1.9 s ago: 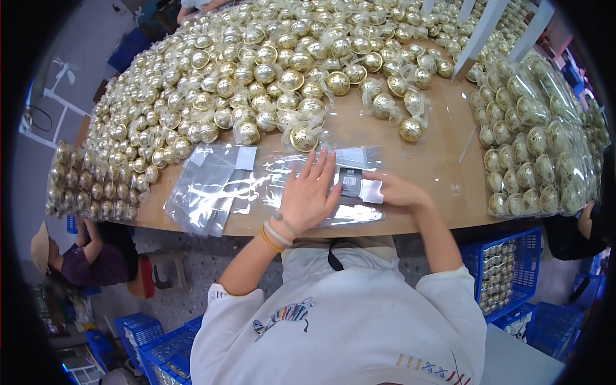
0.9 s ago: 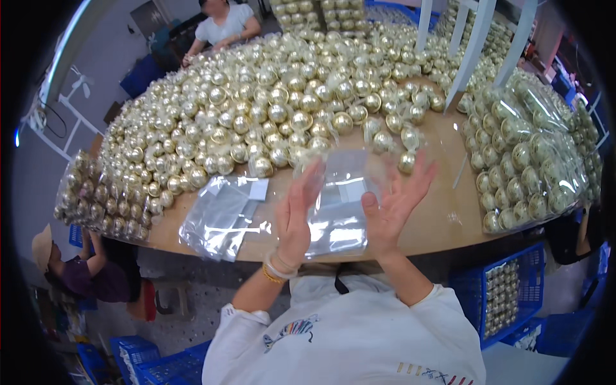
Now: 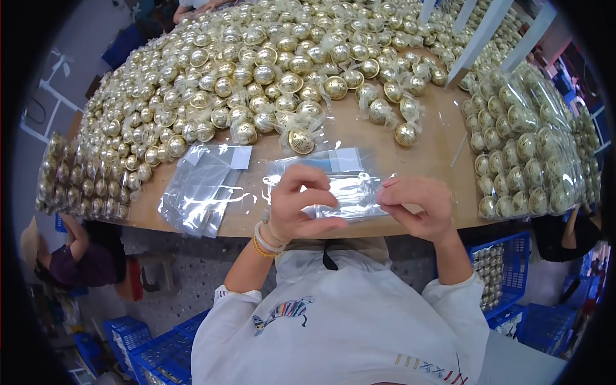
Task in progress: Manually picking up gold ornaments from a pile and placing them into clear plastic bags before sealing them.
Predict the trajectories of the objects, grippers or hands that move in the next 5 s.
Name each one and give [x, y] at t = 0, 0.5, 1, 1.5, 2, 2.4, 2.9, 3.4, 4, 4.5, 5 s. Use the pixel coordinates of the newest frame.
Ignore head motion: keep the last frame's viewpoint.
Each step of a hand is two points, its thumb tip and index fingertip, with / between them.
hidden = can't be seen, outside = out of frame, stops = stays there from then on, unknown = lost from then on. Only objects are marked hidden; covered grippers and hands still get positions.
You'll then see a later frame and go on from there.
clear plastic package: [348, 197] [350, 198] [347, 210] [327, 210] [332, 212] [324, 205] stops
gold ornament with ribbon: [405, 135] [405, 135] [405, 135] [421, 155] [367, 217] [296, 196] [290, 190] [294, 194] [287, 189] stops
gold ornament with ribbon: [301, 141] [301, 141] [301, 141] [301, 141] [301, 141] [301, 141] [299, 134] [358, 212] [300, 218] hidden hidden
gold ornament with ribbon: [379, 111] [379, 111] [379, 111] [379, 111] [379, 111] [379, 111] [379, 111] [379, 111] [383, 116] [348, 198] [322, 190]
left hand: [343, 210]/[334, 200] [356, 188]/[353, 184] [346, 244]/[349, 221] [284, 200]/[268, 181] [302, 230]/[308, 182] [313, 236]/[310, 187] [319, 234]/[315, 186] [312, 235]/[305, 181] [314, 240]/[311, 193] [314, 238]/[319, 196] [320, 234]/[321, 199]
right hand: [381, 207]/[389, 198] [376, 202]/[372, 195] [369, 240]/[366, 213] [412, 164]/[426, 147] [374, 230]/[364, 202] [307, 208]/[303, 185] [298, 152]/[316, 129] [361, 226]/[363, 203] [382, 129]/[394, 112] [359, 215]/[357, 188] [330, 210]/[324, 208]

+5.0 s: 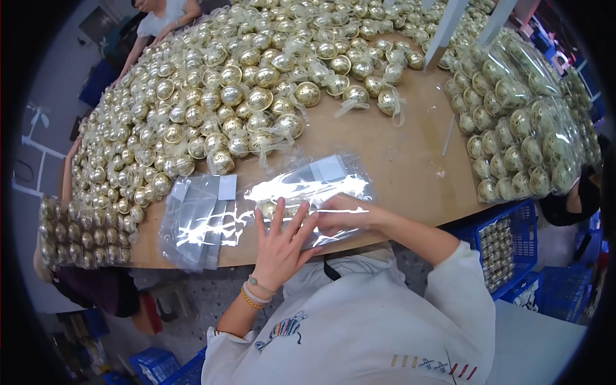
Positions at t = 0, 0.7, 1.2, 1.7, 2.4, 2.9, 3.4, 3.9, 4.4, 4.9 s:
clear plastic package: [313, 219] [308, 221] [309, 219] [307, 222] [301, 196] [299, 210] [306, 198] [304, 205] [305, 204] hidden
gold ornament with ribbon: [273, 211] [266, 213] [270, 212] hidden hidden hidden hidden [261, 204] [263, 201] hidden
gold ornament with ribbon: [308, 212] [299, 216] [301, 210] hidden hidden hidden hidden [288, 197] [293, 193] hidden
gold ornament with ribbon: [389, 101] [357, 209] [317, 229] hidden hidden hidden hidden hidden hidden hidden
gold ornament with ribbon: hidden hidden hidden hidden hidden hidden hidden [378, 110] [376, 173] [327, 192]
left hand: [317, 249]/[312, 215] [319, 250]/[298, 205] [325, 254]/[315, 210] [321, 264]/[321, 230] [305, 246]/[308, 227] [317, 250]/[313, 215] [325, 235]/[321, 197] stops
right hand: [323, 225]/[317, 223] [361, 222]/[362, 195] [323, 239]/[314, 221] [392, 34]/[404, 30] [395, 19]/[406, 23] [337, 58]/[336, 58] [364, 122]/[360, 106] [377, 128]/[384, 102] [375, 180]/[386, 154] [340, 209]/[336, 179]

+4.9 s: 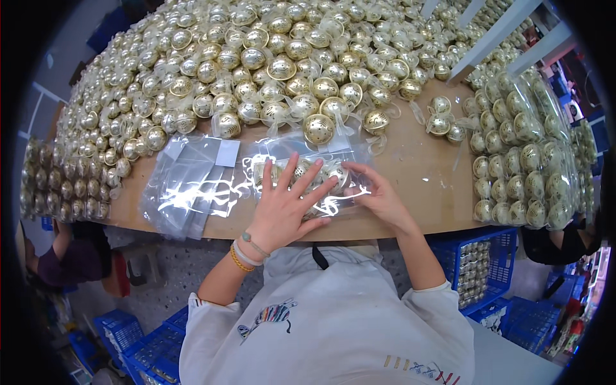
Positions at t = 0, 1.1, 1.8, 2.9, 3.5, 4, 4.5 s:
gold ornament with ribbon: [334, 176] [329, 175] [325, 171] [298, 199] [291, 193] stops
gold ornament with ribbon: hidden [402, 43] [390, 150] [332, 185] [337, 187] [338, 182] [328, 184]
right hand: [345, 197]/[345, 166] [385, 49]/[383, 45] [382, 162]/[400, 132] [322, 219]/[340, 154] [331, 220]/[355, 146] [326, 213]/[364, 176] [343, 190]/[339, 182]

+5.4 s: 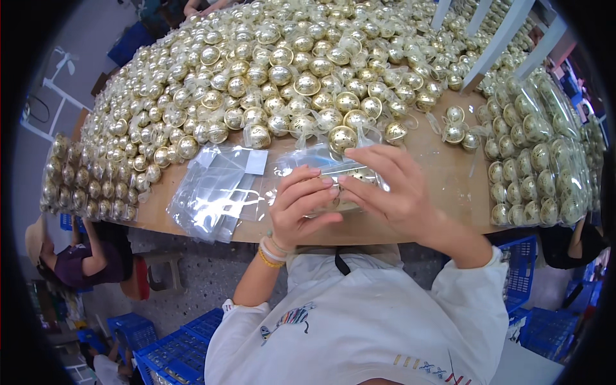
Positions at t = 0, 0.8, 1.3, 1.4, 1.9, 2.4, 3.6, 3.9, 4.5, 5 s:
clear plastic package: [345, 188] [526, 81] hidden hidden hidden hidden hidden hidden hidden hidden
clear plastic package: hidden [348, 175] [340, 187] [344, 185] [337, 195] [338, 189] [328, 193] [322, 190] [332, 183] [348, 200]
left hand: [336, 214]/[328, 192] [366, 213]/[365, 175] [362, 188]/[351, 162] [362, 179]/[351, 166] [354, 192]/[342, 193] [340, 167]/[330, 176] [355, 185]/[346, 159] [357, 225]/[354, 191] [295, 183]/[290, 146] [321, 212]/[316, 187]
right hand: [352, 199]/[352, 179] [532, 93]/[540, 68] [386, 201]/[359, 202] [390, 203]/[365, 196] [378, 209]/[366, 204] [369, 197]/[376, 180] [387, 184]/[387, 167] [355, 188]/[355, 168] [351, 181]/[405, 135] [371, 214]/[384, 188]

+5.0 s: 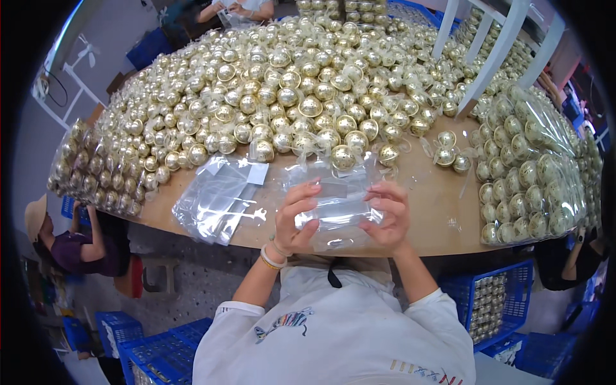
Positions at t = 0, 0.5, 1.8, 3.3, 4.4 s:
clear plastic package: [342, 210] [350, 240] [348, 235] [352, 262] [345, 219]
gold ornament with ribbon: hidden hidden hidden [416, 203] [311, 204]
left hand: [316, 219]/[313, 195] [346, 256]/[341, 246] [347, 251]/[338, 238] [317, 271]/[335, 233] [320, 249]/[330, 210]
right hand: [361, 224]/[375, 200] [371, 255]/[368, 246] [371, 244]/[366, 231] [413, 216]/[425, 193] [399, 155]/[411, 169]

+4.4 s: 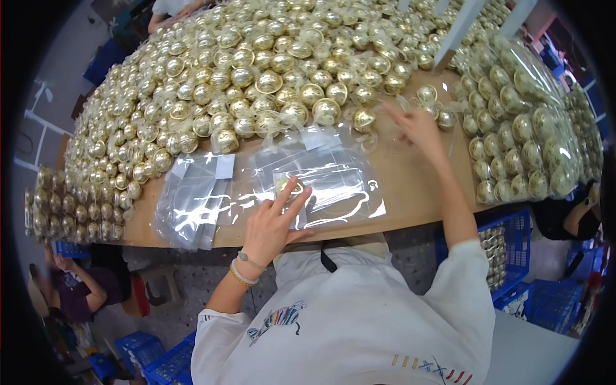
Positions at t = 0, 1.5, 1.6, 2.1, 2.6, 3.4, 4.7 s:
clear plastic package: [327, 197] [323, 194] [317, 195] [317, 196] [319, 187] [313, 190] [308, 191]
gold ornament with ribbon: [288, 188] [282, 180] [279, 182] [279, 182] [281, 178] [270, 182] [269, 185]
gold ornament with ribbon: [364, 119] [289, 208] [286, 209] hidden hidden hidden hidden
gold ornament with ribbon: hidden [395, 156] [398, 168] [311, 181] [309, 175] [297, 180] [302, 184]
gold ornament with ribbon: [325, 112] [325, 112] [325, 112] [325, 112] [334, 113] [309, 206] [307, 210]
left hand: [307, 233]/[308, 192] [312, 229]/[305, 181] [310, 230]/[304, 182] [318, 228]/[314, 183] [317, 222]/[316, 181] [320, 231]/[316, 186] [322, 228]/[318, 189]
right hand: [376, 118]/[392, 131] [394, 169]/[401, 138] [399, 184]/[407, 156] [321, 191]/[314, 172] [346, 121]/[341, 96] [317, 212]/[311, 203] [381, 96]/[374, 72]

